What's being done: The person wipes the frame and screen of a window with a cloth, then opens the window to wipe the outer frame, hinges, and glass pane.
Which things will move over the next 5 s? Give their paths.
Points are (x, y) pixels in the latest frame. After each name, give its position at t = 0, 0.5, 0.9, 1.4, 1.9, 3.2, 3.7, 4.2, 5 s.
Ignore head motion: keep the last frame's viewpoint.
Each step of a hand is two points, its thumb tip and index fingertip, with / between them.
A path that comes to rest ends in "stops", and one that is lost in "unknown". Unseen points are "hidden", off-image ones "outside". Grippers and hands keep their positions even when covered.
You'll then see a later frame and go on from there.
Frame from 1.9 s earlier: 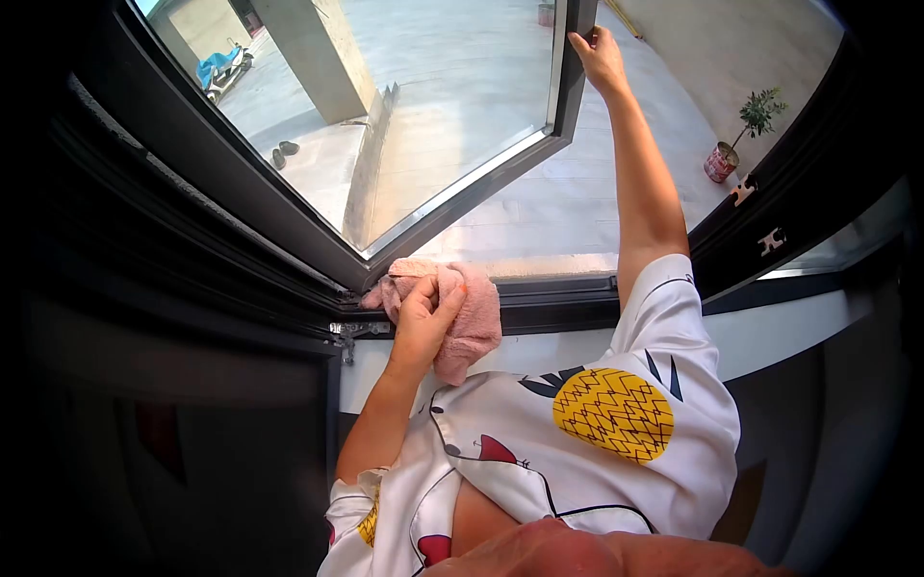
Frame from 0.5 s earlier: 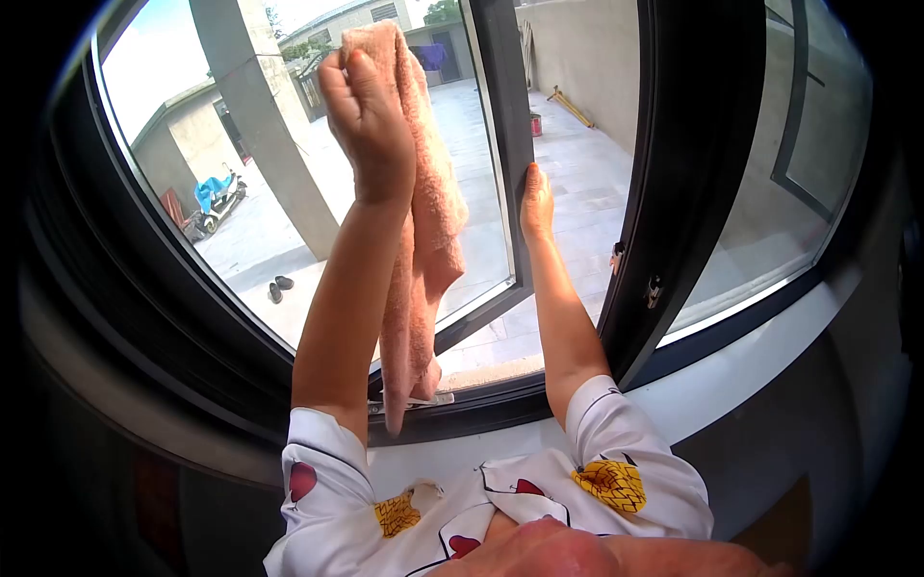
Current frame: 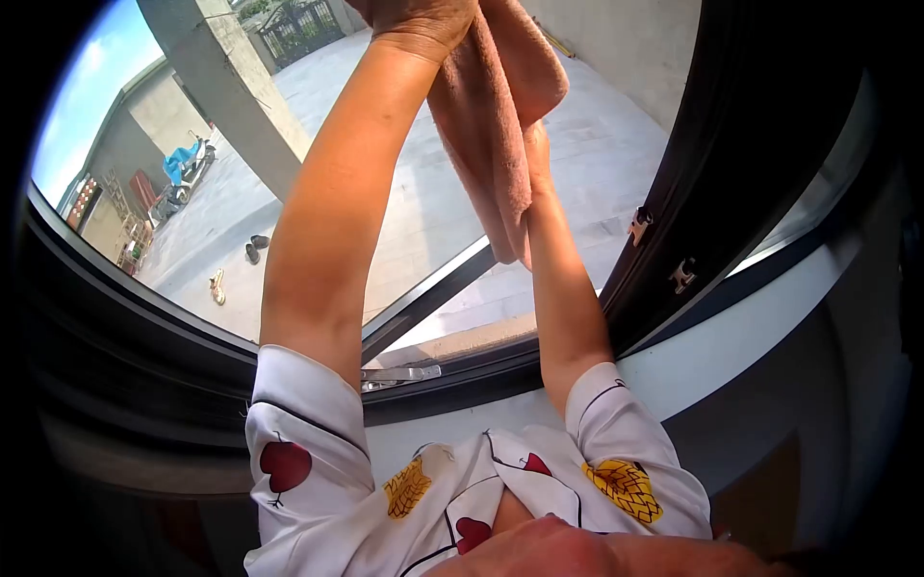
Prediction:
pink cloth: (491, 108) (471, 169) (476, 248) (486, 259) (483, 272) (476, 268) (483, 246) (485, 257) (477, 266)
dark-framed glass window sash: (274, 137) (307, 175) (330, 197) stops
left hand: outside (485, 137)/(502, 105) (500, 215)/(501, 210) (500, 282)/(503, 258) (482, 283)/(484, 265) (493, 273)/(498, 263) (506, 257)/(511, 250) (508, 266)/(510, 256) (504, 300)/(503, 269)

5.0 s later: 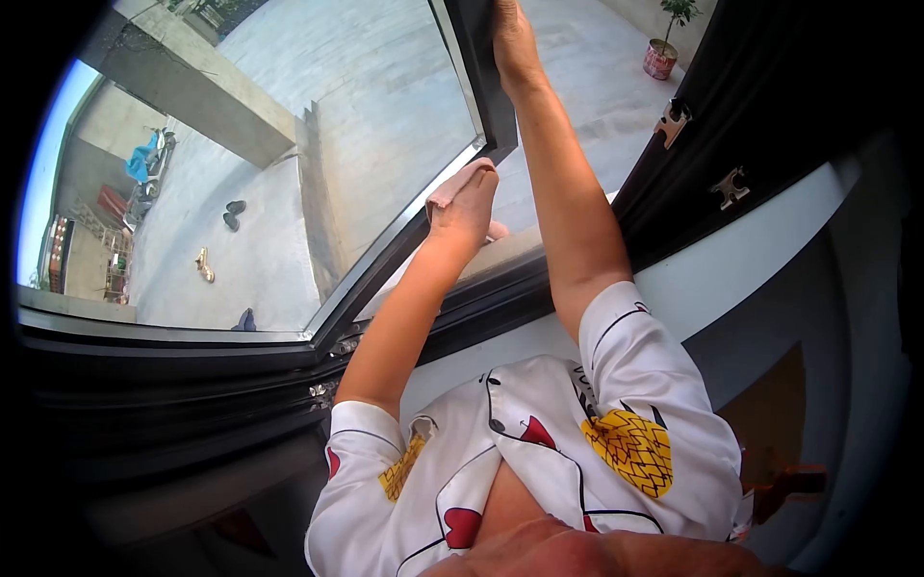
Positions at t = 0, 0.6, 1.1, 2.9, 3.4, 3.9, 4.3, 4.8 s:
pink cloth: (459, 185) (488, 187) (491, 187) hidden (488, 105) (492, 182) (706, 438) (775, 401)
dark-framed glass window sash: (274, 137) (259, 133) (164, 114) hidden (305, 148) (314, 123) (341, 133) (337, 134)
left hand: (496, 219)/(491, 184) (485, 179)/(501, 170) (462, 107)/(482, 47) unknown
right hand: outside (513, 20)/(512, 17) (519, 133)/(518, 94) unknown

